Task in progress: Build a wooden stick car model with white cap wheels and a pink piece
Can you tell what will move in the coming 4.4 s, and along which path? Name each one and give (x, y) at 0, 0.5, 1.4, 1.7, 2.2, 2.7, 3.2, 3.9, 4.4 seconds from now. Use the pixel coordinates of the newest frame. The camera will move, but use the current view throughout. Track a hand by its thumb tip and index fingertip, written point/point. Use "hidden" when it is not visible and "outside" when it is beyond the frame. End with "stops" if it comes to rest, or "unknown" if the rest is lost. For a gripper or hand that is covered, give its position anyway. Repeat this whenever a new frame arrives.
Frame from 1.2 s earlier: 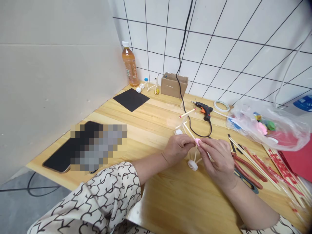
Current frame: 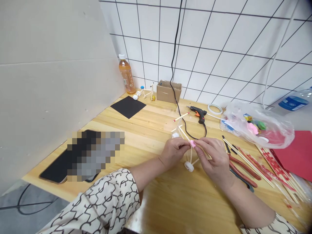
left hand: (191, 146)/(195, 147) (191, 146)/(195, 147) (188, 146)/(190, 144) (186, 144)/(187, 140) (189, 144)/(193, 140) stops
right hand: (198, 148)/(193, 142) (193, 149)/(194, 141) (193, 147)/(195, 143) stops

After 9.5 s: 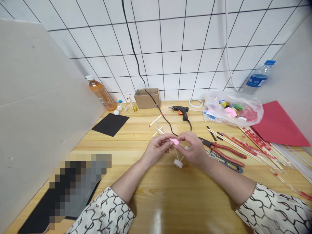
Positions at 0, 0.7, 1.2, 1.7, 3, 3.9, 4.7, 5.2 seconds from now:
wooden stick car model with white cap wheels and pink seat: (175, 142) (174, 141) (174, 142) (173, 141) (173, 141) (174, 141) (172, 142) (167, 144)
left hand: (176, 142)/(178, 139) (173, 142)/(175, 139) (173, 142)/(175, 139) (173, 143)/(176, 137) (173, 145)/(176, 136) (173, 145)/(175, 135) (168, 142)/(167, 135) (164, 138)/(164, 136)
right hand: (175, 144)/(177, 143) (173, 143)/(175, 142) (173, 143)/(175, 141) (173, 142)/(174, 141) (172, 141)/(171, 142) (173, 141)/(172, 139) (177, 140)/(173, 144) (172, 148)/(168, 147)

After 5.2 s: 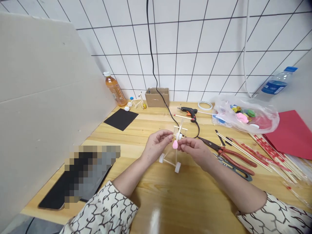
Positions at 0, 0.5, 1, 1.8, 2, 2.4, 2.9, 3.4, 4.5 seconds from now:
left hand: (174, 136)/(174, 135) (181, 148)/(173, 145) (177, 146)/(174, 146) (179, 146)/(174, 145) (178, 144)/(174, 144) (178, 143)/(174, 143) (175, 148)/(171, 148) stops
right hand: (181, 147)/(177, 146) (179, 140)/(177, 143) (178, 138)/(178, 143) (178, 138)/(177, 145) (178, 138)/(179, 146) (178, 138)/(179, 146) (180, 143)/(179, 148) (176, 141)/(176, 147) (179, 139)/(179, 145)

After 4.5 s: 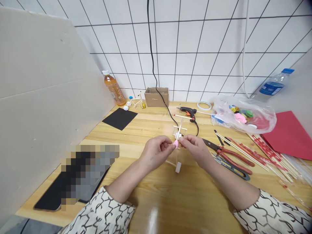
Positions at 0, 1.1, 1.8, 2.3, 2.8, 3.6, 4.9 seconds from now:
right hand: (179, 139)/(179, 145) (172, 143)/(175, 147) (172, 142)/(176, 146) (172, 142)/(176, 146) (171, 142)/(175, 146) (176, 137)/(179, 145) (171, 144)/(176, 146)

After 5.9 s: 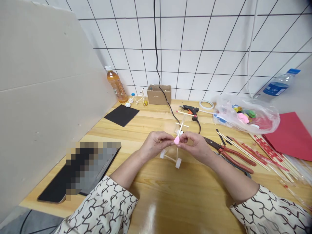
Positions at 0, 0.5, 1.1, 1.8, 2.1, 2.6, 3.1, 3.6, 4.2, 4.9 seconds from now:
right hand: (176, 144)/(179, 144) (176, 143)/(179, 144) (177, 138)/(178, 142) (180, 136)/(180, 141) (180, 140)/(182, 142) (178, 140)/(180, 142) (182, 138)/(179, 137) stops

